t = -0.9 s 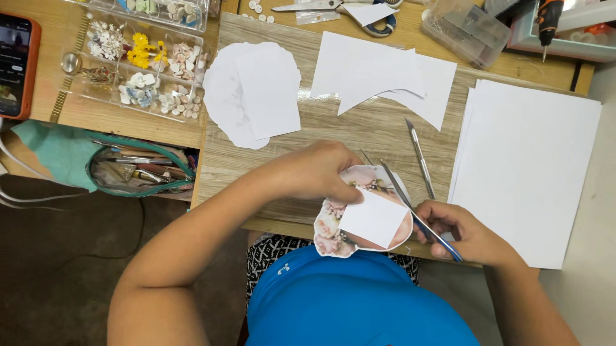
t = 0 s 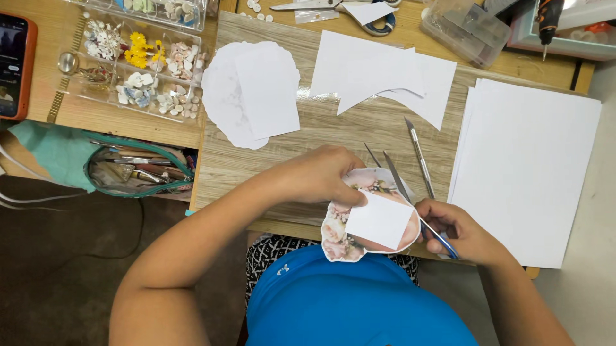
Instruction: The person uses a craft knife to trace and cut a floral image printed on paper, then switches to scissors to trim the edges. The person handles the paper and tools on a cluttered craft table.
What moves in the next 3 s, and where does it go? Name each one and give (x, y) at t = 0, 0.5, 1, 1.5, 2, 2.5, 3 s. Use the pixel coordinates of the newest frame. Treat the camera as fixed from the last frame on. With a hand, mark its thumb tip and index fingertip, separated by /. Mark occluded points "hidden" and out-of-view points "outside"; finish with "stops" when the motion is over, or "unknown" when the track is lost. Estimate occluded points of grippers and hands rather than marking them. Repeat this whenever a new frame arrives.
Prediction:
floral paper cutout with white square: (371, 214) (373, 213) (381, 216) (380, 216) (375, 216) (368, 216) (354, 216)
blue-handled scissors: (416, 210) (417, 206) (422, 204) (421, 201) (416, 203) (412, 206) (431, 193)
left hand: (361, 205)/(360, 190) (363, 205)/(361, 190) (369, 208)/(367, 198) (370, 207)/(365, 198) (367, 208)/(360, 199) (361, 207)/(355, 198) (350, 205)/(345, 200)
right hand: (423, 247)/(415, 227) (423, 243)/(416, 224) (426, 240)/(417, 222) (423, 239)/(418, 222) (421, 239)/(419, 224) (418, 242)/(418, 229) (436, 230)/(435, 214)

